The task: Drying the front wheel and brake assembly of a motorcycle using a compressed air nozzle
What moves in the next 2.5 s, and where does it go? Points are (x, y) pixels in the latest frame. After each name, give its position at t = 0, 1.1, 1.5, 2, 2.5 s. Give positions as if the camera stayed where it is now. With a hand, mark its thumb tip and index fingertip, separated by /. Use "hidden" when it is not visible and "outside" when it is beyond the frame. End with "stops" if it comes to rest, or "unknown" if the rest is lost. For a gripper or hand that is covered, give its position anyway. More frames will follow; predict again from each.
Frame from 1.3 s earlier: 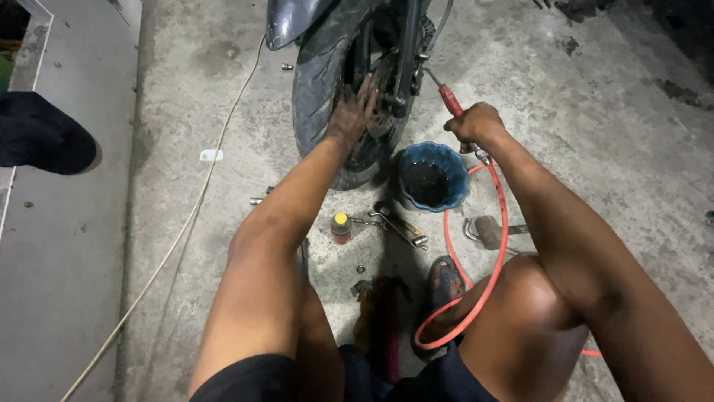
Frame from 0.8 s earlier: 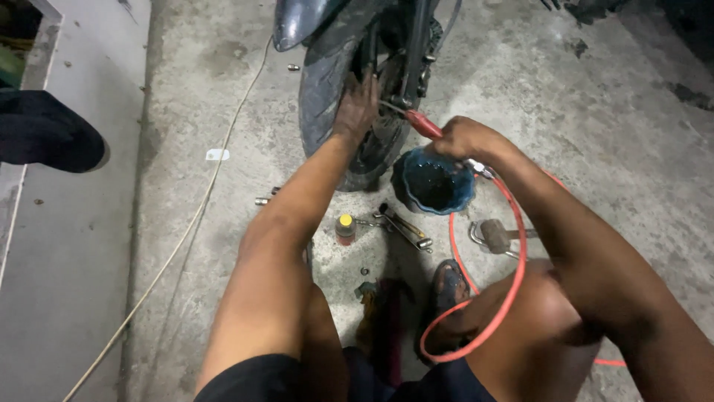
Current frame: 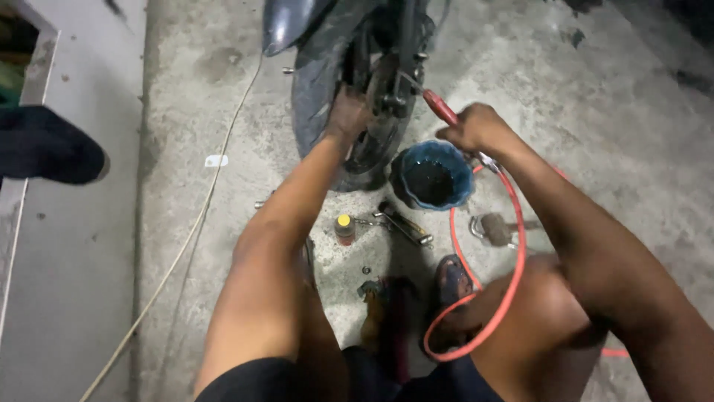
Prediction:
red air blow gun with orange hose: (443, 111) (417, 116) (438, 127) (437, 128) (419, 141)
motorcycle front wheel: (353, 97) (343, 108) (349, 114) (341, 127) (341, 119)
left hand: (375, 105)/(367, 111) (345, 117)/(348, 110) (342, 116)/(351, 95) (328, 111)/(296, 80) (327, 113)/(279, 74)
right hand: (434, 138)/(456, 142) (413, 142)/(429, 143) (434, 145)/(453, 157) (427, 151)/(449, 151) (412, 161)/(429, 162)

